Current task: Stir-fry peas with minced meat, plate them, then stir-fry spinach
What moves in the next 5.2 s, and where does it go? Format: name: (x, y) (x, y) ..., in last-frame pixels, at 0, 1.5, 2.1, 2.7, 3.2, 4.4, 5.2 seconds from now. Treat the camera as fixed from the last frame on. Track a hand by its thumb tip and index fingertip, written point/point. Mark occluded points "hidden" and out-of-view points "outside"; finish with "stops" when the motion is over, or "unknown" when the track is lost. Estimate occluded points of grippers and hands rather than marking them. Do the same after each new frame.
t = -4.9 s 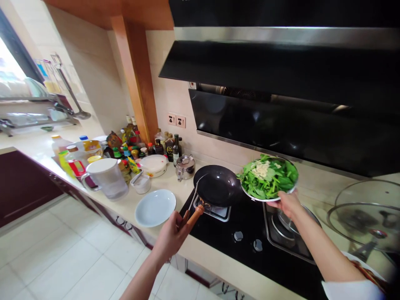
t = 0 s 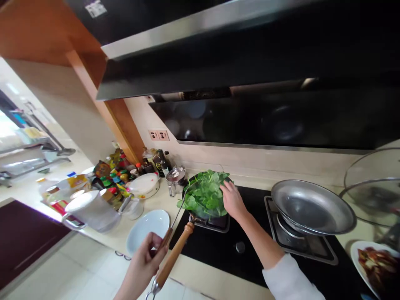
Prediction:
metal spatula with wooden handle: (174, 221) (209, 194) (195, 198) (214, 201) (232, 200) (237, 203) (214, 214)
pile of spinach with garlic: (205, 194) (206, 196) (207, 199) (209, 194) (209, 194) (209, 194) (213, 198)
small bunch of spinach leaves: hidden hidden hidden (207, 245) (221, 252) (206, 185) hidden
left hand: (171, 241)/(159, 248) (167, 275)/(177, 257) (170, 274)/(179, 255) (190, 262)/(193, 258) (208, 257)/(218, 252) (203, 193)/(208, 193) (174, 254)/(180, 252)
right hand: (223, 195)/(214, 188) (211, 202)/(210, 195) (203, 210)/(196, 204) (226, 220)/(220, 206) (246, 213)/(241, 204) (250, 216)/(246, 209) (222, 233)/(213, 223)

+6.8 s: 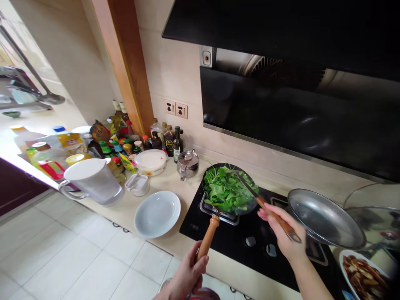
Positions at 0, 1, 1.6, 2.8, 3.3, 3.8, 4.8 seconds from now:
metal spatula with wooden handle: (257, 197) (249, 214) (253, 220) (247, 208) (256, 212) (245, 209) (239, 221)
pile of spinach with garlic: (227, 188) (233, 185) (230, 188) (224, 186) (223, 177) (223, 177) (228, 184)
small steel oil pot with lid: (188, 163) (188, 163) (188, 163) (188, 163) (188, 162) (185, 164) (178, 167)
left hand: (210, 251)/(205, 242) (208, 250)/(202, 241) (209, 250)/(201, 240) (201, 234)/(199, 236) (189, 170)/(188, 170) unknown
right hand: (265, 215)/(262, 204) (263, 237)/(254, 227) (262, 240)/(255, 229) (254, 231)/(248, 220) (262, 236)/(257, 222) (249, 229)/(246, 217) (248, 245)/(238, 234)

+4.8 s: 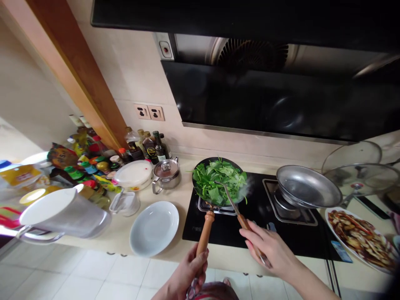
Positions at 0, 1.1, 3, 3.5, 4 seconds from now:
metal spatula with wooden handle: (238, 212) (244, 205) (225, 191) (235, 206) (251, 168)
right hand: (250, 233)/(239, 225) (268, 231)/(255, 227) (250, 217)/(237, 216) (250, 225)/(236, 222) (260, 175)/(256, 173)

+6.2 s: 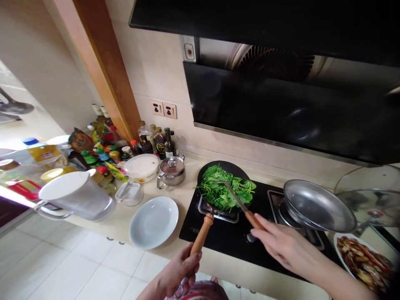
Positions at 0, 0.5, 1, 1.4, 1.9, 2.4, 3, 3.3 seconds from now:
metal spatula with wooden handle: (244, 208) (268, 202) (245, 203) (236, 205) (233, 199) (265, 209) (235, 188) (247, 205)
pile of spinach with garlic: (226, 188) (220, 188) (217, 185) (219, 184) (222, 188) (224, 189) stops
right hand: (268, 241)/(253, 236) (288, 203)/(283, 204) (258, 222)/(249, 217) (251, 234)/(241, 230) (256, 222)/(239, 215) (284, 230)/(267, 221) (252, 206)/(243, 208) (282, 235)/(266, 238)

